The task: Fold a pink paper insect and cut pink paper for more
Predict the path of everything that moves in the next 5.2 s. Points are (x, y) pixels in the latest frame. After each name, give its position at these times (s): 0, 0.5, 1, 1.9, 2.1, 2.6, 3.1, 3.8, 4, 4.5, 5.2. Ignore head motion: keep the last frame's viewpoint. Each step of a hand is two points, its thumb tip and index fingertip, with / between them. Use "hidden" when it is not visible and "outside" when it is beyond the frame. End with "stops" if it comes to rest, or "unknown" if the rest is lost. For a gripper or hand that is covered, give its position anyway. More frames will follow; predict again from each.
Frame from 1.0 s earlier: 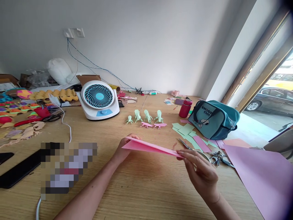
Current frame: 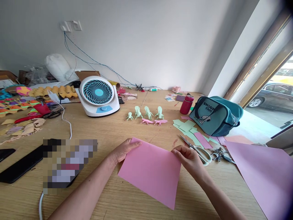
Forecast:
folded pink paper sheet: (151, 172) (149, 184) (159, 203) (141, 185) (146, 189) (155, 171) (161, 150) (146, 140) (144, 139) (136, 134) (135, 134)
white-handled scissors: (196, 149) (196, 149) (196, 149) (196, 149) (196, 149) (196, 149) (196, 149) (193, 148) (192, 148) (179, 156) (176, 162)
left hand: (143, 143)/(144, 147) (148, 148)/(144, 153) (161, 163)/(159, 166) (143, 148)/(140, 150) (147, 151)/(144, 152) (137, 132)/(140, 137) (141, 135)/(142, 134) (139, 136)/(141, 134) (136, 135)/(137, 133) (130, 132)/(131, 130) (128, 131)/(129, 129)
right hand: (173, 149)/(172, 156) (166, 165)/(168, 173) (162, 166)/(166, 174) (170, 174)/(176, 180) (165, 171)/(168, 176) (168, 158)/(173, 166) (177, 145)/(175, 148) (196, 151)/(197, 151) (194, 150)/(197, 153) (180, 157)/(171, 163) (179, 161)/(172, 177)

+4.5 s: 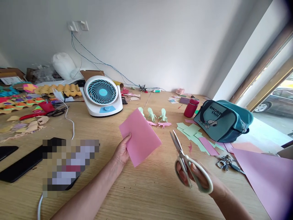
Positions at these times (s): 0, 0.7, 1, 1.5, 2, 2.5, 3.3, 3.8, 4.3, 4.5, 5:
white-handled scissors: (187, 164) (183, 171) stops
right hand: (188, 165)/(177, 171) (186, 169)/(178, 186) stops

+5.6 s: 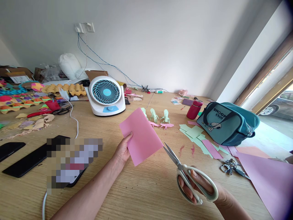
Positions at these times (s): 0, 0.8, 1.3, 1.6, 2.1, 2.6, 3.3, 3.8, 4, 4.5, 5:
folded pink paper sheet: (141, 137) (153, 151) (168, 195) (173, 195) (173, 206) (173, 205) (173, 205) (173, 205) (174, 205) (173, 211) (171, 218)
white-handled scissors: (186, 172) (194, 193) outside outside outside outside outside outside outside outside outside
left hand: (134, 133)/(136, 131) (148, 143)/(147, 140) (158, 181)/(156, 152) (182, 194)/(178, 167) outside/(189, 186) outside/(192, 187) unknown
right hand: (188, 171)/(180, 188) (197, 184)/(181, 202) unknown

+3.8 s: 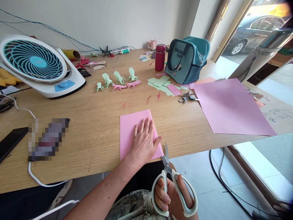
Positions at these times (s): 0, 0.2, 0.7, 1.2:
folded pink paper sheet: (140, 136) (140, 136) (139, 139) (138, 143)
white-handled scissors: (169, 175) (171, 177) (169, 172) (171, 185)
right hand: (181, 174)/(163, 189) (181, 175)/(163, 189) (180, 171)/(163, 184) (181, 183)/(161, 197)

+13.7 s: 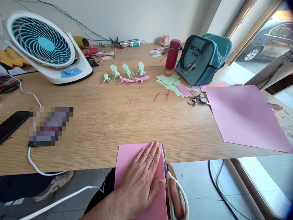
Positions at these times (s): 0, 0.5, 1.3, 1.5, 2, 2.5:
folded pink paper sheet: (140, 182) (140, 176) (139, 175) (140, 177) (142, 184) (144, 118)
white-handled scissors: hidden (197, 181) (194, 105) stops
left hand: (165, 183)/(162, 150) (164, 180)/(162, 150) (163, 179)/(162, 149) (163, 177)/(161, 149) (155, 149)/(158, 134) (115, 68)/(129, 82)

